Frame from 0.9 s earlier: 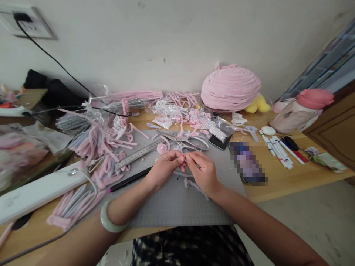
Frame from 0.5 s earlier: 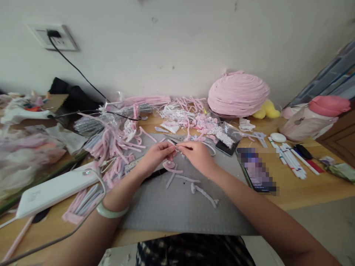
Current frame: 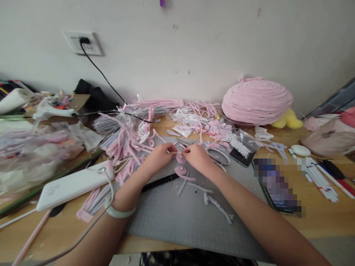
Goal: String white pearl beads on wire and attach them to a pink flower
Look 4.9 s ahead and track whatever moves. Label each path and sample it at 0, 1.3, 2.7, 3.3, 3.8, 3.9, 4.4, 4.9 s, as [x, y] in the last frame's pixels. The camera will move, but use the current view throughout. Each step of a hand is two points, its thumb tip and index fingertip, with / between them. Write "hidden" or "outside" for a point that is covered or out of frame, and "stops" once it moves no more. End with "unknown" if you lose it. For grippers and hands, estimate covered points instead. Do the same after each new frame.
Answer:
left hand: [175, 153]/[176, 155] [182, 150]/[180, 154] [183, 144]/[181, 150] [182, 145]/[182, 152] [182, 145]/[182, 151] [182, 145]/[182, 151] [180, 159]/[181, 157] [180, 157]/[180, 158]
right hand: [184, 154]/[182, 159] [184, 151]/[182, 154] [184, 147]/[182, 148] [184, 146]/[182, 153] [183, 146]/[180, 151] [184, 146]/[180, 150] [184, 154]/[182, 158] [185, 156]/[180, 158]

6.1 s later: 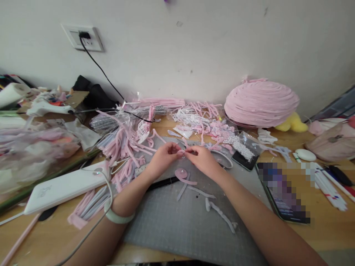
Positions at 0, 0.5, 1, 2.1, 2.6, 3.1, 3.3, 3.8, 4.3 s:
white pearl bead on wire: [184, 154] [185, 150] stops
left hand: [184, 153]/[180, 152] [186, 149]/[182, 147] [186, 148]/[186, 151] [188, 150]/[187, 152] [184, 145]/[186, 150] stops
right hand: [184, 153]/[182, 154] [185, 146]/[181, 145] [185, 145]/[188, 144] [188, 145]/[188, 144] [186, 146]/[187, 143] [187, 146]/[187, 143] [187, 145]/[187, 144] [185, 150]/[182, 147] [187, 151]/[181, 147]

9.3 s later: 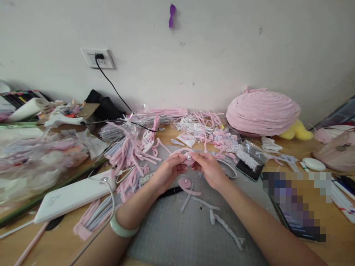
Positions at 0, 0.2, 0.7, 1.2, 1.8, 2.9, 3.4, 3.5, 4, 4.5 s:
left hand: [188, 156]/[190, 159] [189, 156]/[191, 160] [188, 157]/[185, 158] [187, 157]/[185, 162] [187, 157]/[184, 167] [189, 156]/[190, 160] [187, 154]/[191, 157] [189, 156]/[191, 157] [189, 158]/[191, 160] [186, 155]/[188, 156]

